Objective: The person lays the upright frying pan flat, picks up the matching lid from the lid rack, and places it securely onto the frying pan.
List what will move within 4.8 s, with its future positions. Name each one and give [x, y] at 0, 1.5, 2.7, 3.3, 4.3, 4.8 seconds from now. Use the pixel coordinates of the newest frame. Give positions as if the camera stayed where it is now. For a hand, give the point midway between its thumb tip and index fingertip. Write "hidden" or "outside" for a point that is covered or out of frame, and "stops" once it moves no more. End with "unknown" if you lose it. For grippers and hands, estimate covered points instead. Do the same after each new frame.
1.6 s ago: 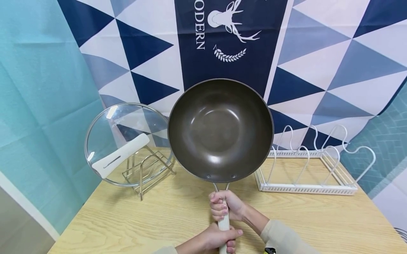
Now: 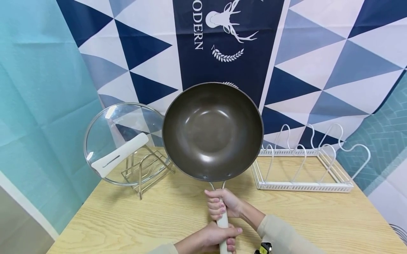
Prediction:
dark frying pan with white handle: [213, 133] [214, 138] [215, 144] [214, 147] [211, 155] [212, 159]
left hand: [244, 235] [245, 237] [243, 240] [244, 240] [242, 246] [241, 248]
right hand: [219, 196] [221, 198] [220, 200] [221, 201] [218, 205] [218, 207]

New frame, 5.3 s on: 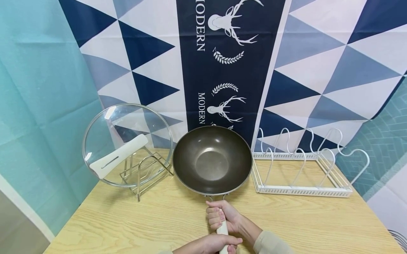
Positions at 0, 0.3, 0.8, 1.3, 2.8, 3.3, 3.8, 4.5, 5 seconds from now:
left hand: [244, 244] [245, 244] [247, 241] [246, 240] [242, 237] [243, 237] stops

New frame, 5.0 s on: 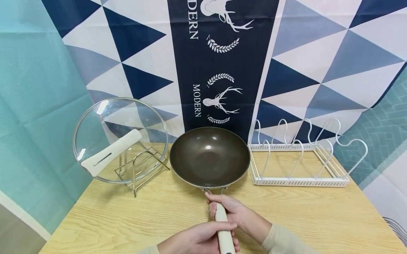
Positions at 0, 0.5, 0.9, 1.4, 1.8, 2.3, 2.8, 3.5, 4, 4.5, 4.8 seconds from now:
left hand: [241, 230] [233, 233] [220, 222] [203, 196] [196, 185] [192, 181] [188, 179] [186, 178] [184, 176] stops
right hand: [214, 197] [215, 201] [217, 201] [220, 203] [221, 207] [226, 214] [231, 215] [242, 212] [246, 211] [252, 207] [254, 206]

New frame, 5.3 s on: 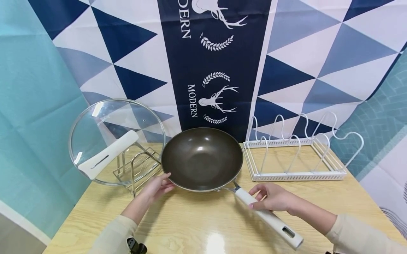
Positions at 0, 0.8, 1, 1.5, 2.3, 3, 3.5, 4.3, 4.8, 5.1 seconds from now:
right hand: [257, 203] [264, 204] [268, 204] [272, 202] [276, 201] [281, 201] stops

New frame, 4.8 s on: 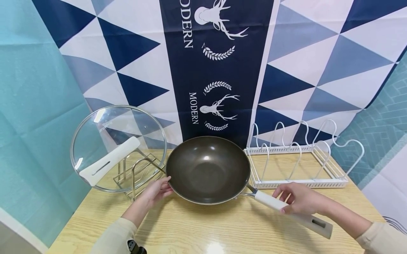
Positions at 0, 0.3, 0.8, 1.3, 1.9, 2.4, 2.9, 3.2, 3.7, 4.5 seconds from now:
right hand: [286, 207] [286, 207] [285, 207] [286, 205] [287, 203] [288, 200] [289, 196] [290, 195] [289, 194] [291, 189]

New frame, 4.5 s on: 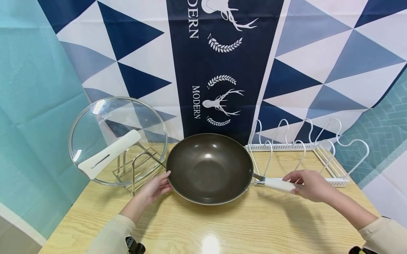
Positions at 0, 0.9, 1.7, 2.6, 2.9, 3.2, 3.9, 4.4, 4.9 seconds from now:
left hand: [178, 174] [178, 174] [178, 175] [176, 177] [176, 178] [175, 178] [174, 179] [168, 176] [160, 174]
right hand: [295, 187] [295, 187] [295, 188] [294, 189] [293, 187] [290, 186] [279, 181] [268, 180] [258, 175]

